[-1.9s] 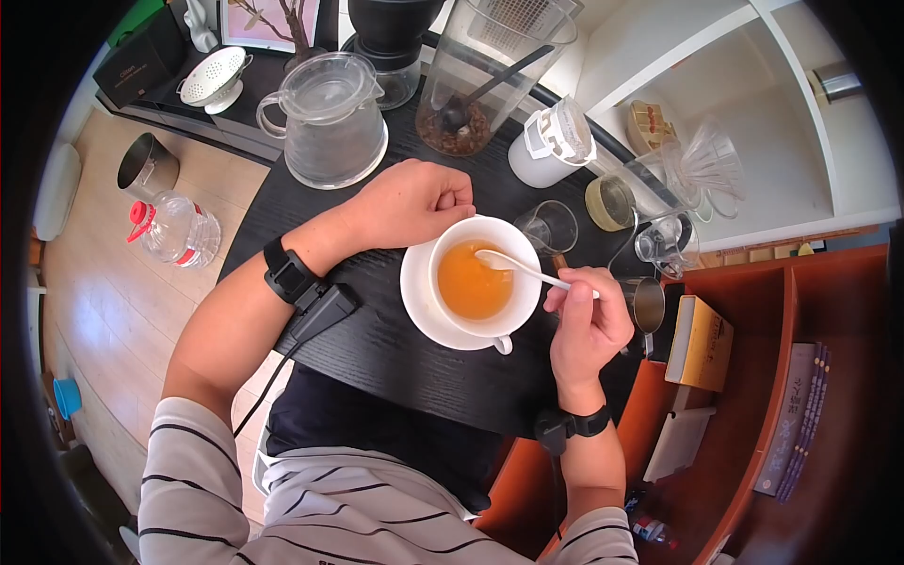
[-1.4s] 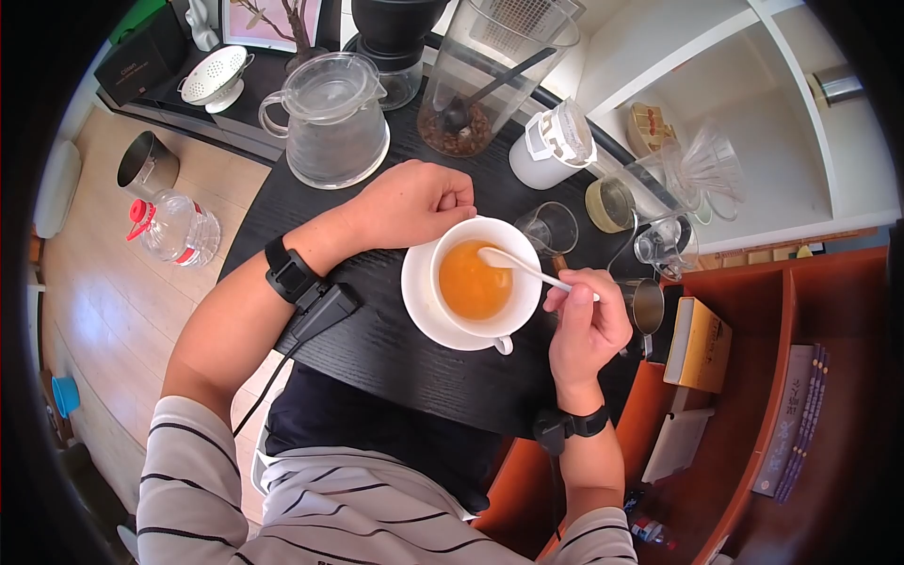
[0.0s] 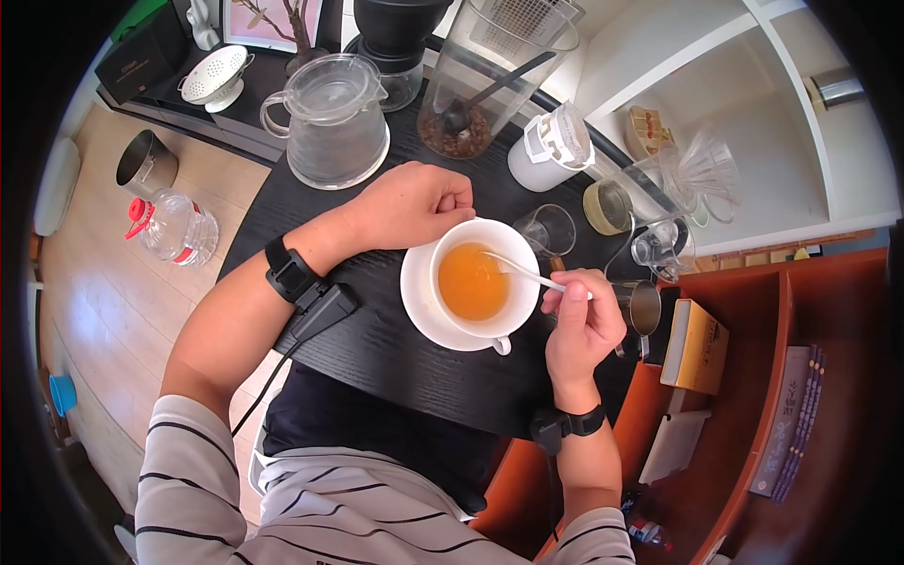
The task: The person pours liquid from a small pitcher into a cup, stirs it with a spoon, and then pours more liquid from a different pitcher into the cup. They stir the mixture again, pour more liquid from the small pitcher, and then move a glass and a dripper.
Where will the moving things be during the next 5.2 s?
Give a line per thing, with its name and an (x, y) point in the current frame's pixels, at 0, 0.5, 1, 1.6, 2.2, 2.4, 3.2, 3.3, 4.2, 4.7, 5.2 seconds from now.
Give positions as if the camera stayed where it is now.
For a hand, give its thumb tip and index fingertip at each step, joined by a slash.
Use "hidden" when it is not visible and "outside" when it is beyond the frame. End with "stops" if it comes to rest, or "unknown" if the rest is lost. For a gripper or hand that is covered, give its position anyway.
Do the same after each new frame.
white ceramic spoon: (525, 271) (525, 269) (527, 269) (525, 270) (524, 265) (523, 273) (517, 288) (517, 276) (522, 272) (523, 280) (519, 285)

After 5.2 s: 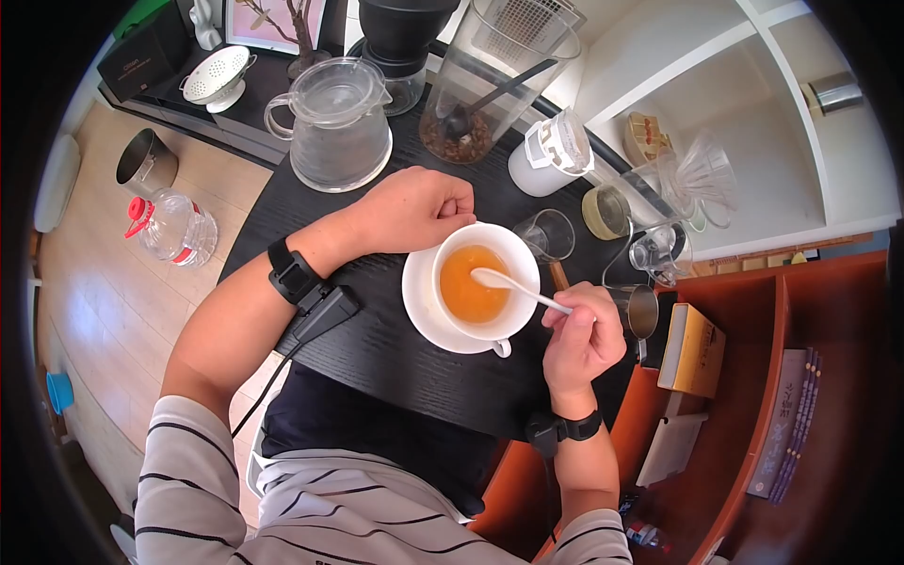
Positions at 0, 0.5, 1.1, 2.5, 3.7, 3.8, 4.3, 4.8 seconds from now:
white ceramic spoon: (520, 288) (516, 307) (525, 275) (513, 306) (526, 277) (521, 295) (523, 274) (510, 306)
right hand: (572, 301)/(558, 294) (566, 308)/(550, 305) (566, 293)/(557, 288) (560, 305)/(544, 303) (577, 287)/(560, 282) (568, 295)/(552, 292) (557, 290)/(549, 280) (554, 303)/(542, 301)

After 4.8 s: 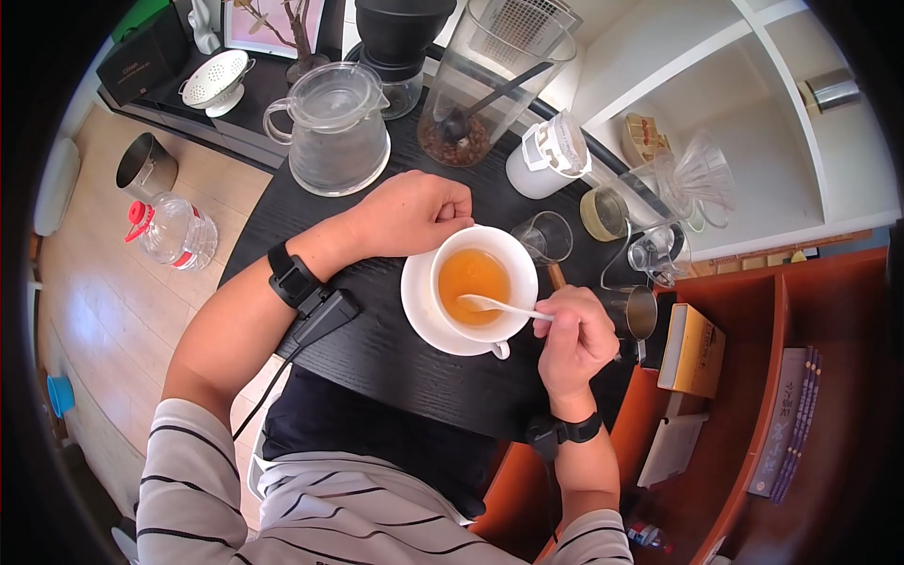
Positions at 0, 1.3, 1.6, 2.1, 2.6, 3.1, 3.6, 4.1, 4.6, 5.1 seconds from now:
white ceramic spoon: (508, 308) (509, 311) (524, 287) (520, 279) (528, 292) (515, 278) (515, 299) (527, 295) (540, 284) (544, 287)
right hand: (552, 305)/(540, 302) (557, 307)/(542, 305) (572, 292)/(557, 289) (565, 290)/(552, 286) (579, 296)/(563, 292) (564, 264)/(542, 267) (564, 283)/(542, 288) (549, 289)/(548, 284) (556, 288)/(559, 284) (558, 288)/(562, 286)

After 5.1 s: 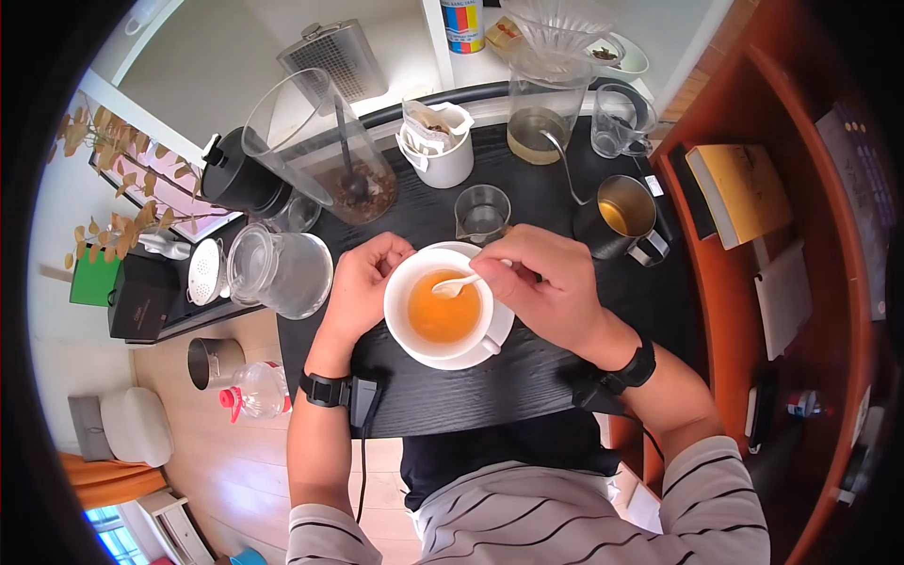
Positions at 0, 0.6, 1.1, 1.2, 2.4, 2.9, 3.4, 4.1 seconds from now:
white ceramic spoon: (463, 281) (453, 280) (451, 282) (462, 275) (461, 267) (462, 277) (477, 302) (456, 286)

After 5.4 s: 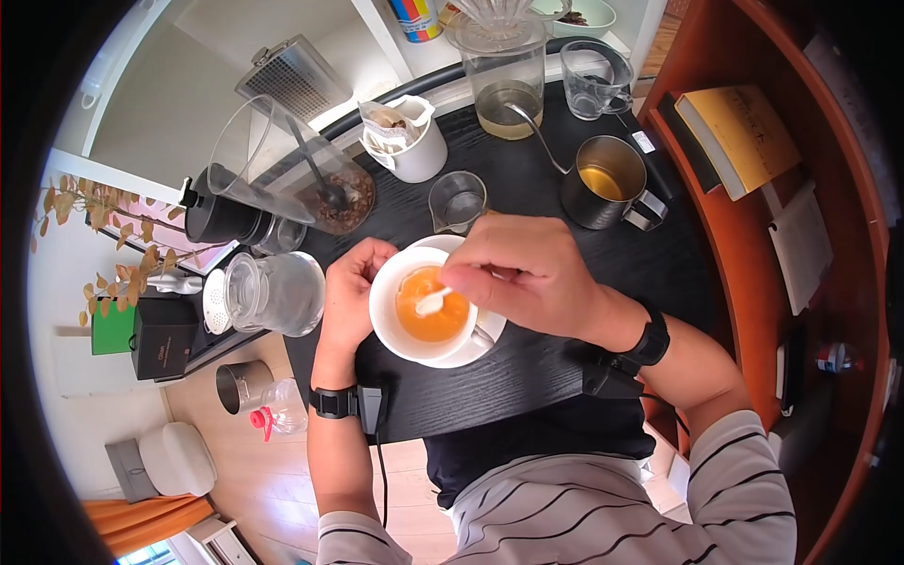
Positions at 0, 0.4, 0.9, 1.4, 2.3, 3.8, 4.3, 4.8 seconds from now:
white ceramic spoon: (439, 297) (454, 287) (438, 267) (452, 306) (447, 275) (436, 267) (451, 311) (437, 268)
right hand: (448, 278)/(451, 273) (449, 262)/(463, 260) (449, 258)/(462, 252) (445, 286)/(458, 279) (453, 257)/(460, 252) (452, 259)/(452, 251) (450, 288)/(456, 284) (452, 255)/(458, 250)

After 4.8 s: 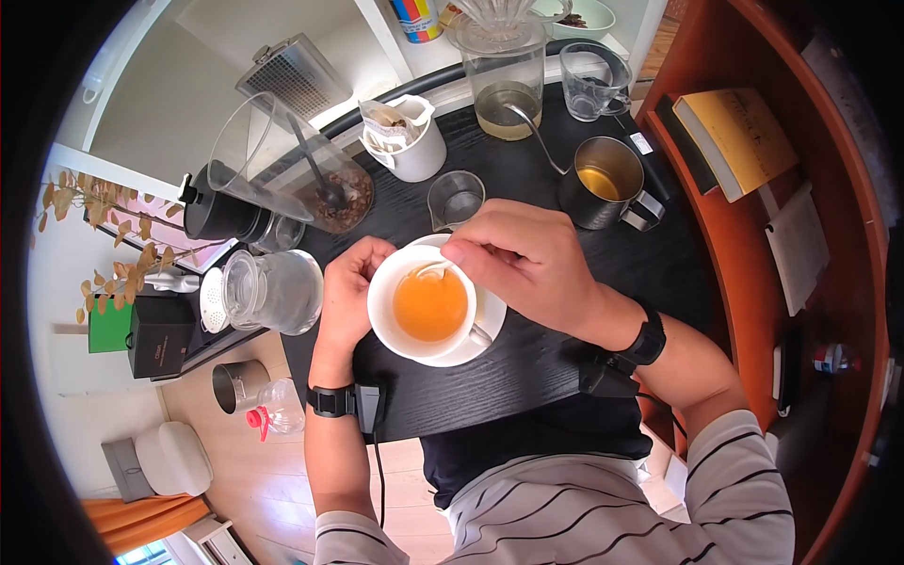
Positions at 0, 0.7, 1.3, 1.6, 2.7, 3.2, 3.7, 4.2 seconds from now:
white ceramic spoon: (436, 266) (448, 280) (458, 293) (431, 277) (431, 266) (436, 285) (444, 307) (436, 263)

